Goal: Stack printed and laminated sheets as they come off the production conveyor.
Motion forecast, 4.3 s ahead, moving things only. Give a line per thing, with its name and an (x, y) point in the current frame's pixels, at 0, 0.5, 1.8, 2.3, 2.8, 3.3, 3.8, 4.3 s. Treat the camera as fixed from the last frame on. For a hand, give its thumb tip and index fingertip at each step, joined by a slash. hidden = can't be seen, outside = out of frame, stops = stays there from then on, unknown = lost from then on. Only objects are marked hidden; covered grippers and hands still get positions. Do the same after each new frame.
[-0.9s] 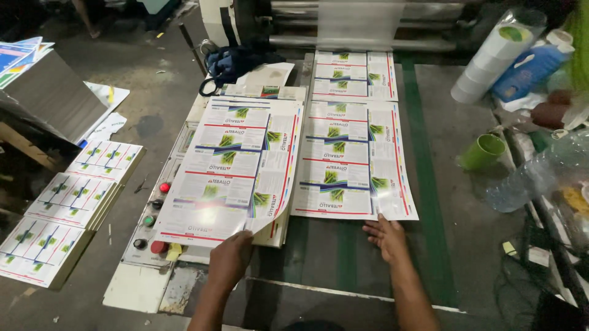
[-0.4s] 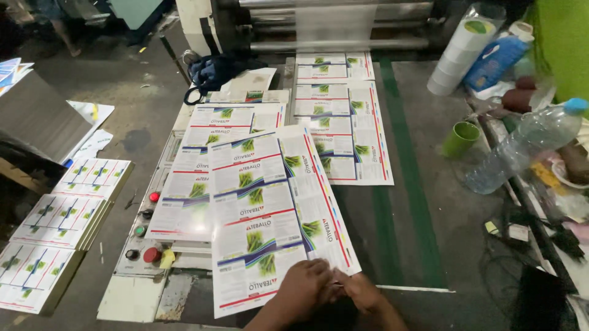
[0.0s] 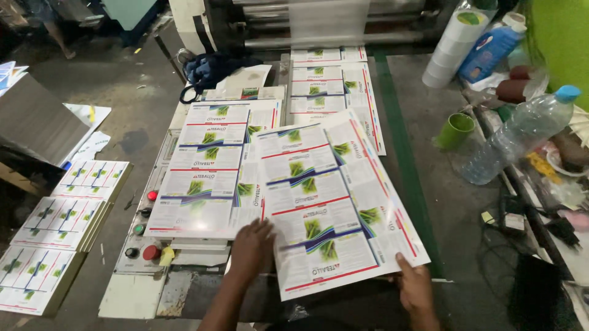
printed label sheet: (336, 202) (362, 202) (322, 50) (322, 50) hidden hidden hidden hidden
printed label sheet: hidden hidden (209, 153) (253, 204) (324, 214) (294, 180) (264, 138) (264, 138)
printed label sheet: hidden hidden hidden (190, 168) (190, 168) (225, 164) (215, 158) (224, 229)
left hand: (275, 239)/(271, 227) (251, 243)/(238, 224) (233, 222)/(233, 211) (283, 255)/(288, 248) (247, 242)/(240, 218) (233, 234)/(235, 234) (231, 224)/(234, 219) (285, 299)/(289, 283)
right hand: (398, 255)/(396, 250) (415, 268)/(417, 261) (360, 211)/(360, 207) (355, 243)/(356, 235) (422, 294)/(421, 288) (400, 247)/(400, 242) (376, 209)/(384, 206) (308, 288)/(305, 278)

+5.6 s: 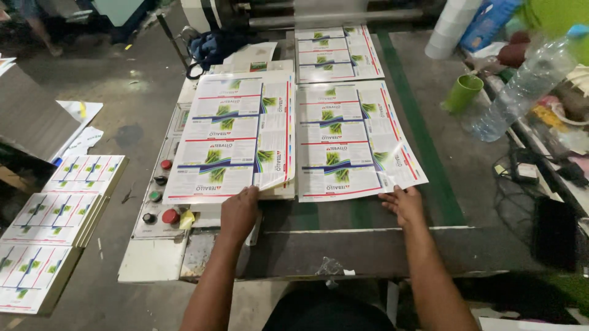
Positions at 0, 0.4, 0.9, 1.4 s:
printed label sheet: (354, 138) (320, 108) stops
printed label sheet: (235, 136) (233, 137) (266, 181) (305, 191)
left hand: (251, 199)/(253, 196) (250, 181)/(248, 181) (314, 239)/(316, 227) (314, 262)/(313, 242)
right hand: (396, 186)/(394, 182) (375, 211)/(375, 202) (335, 253)/(331, 240) (382, 255)/(379, 248)

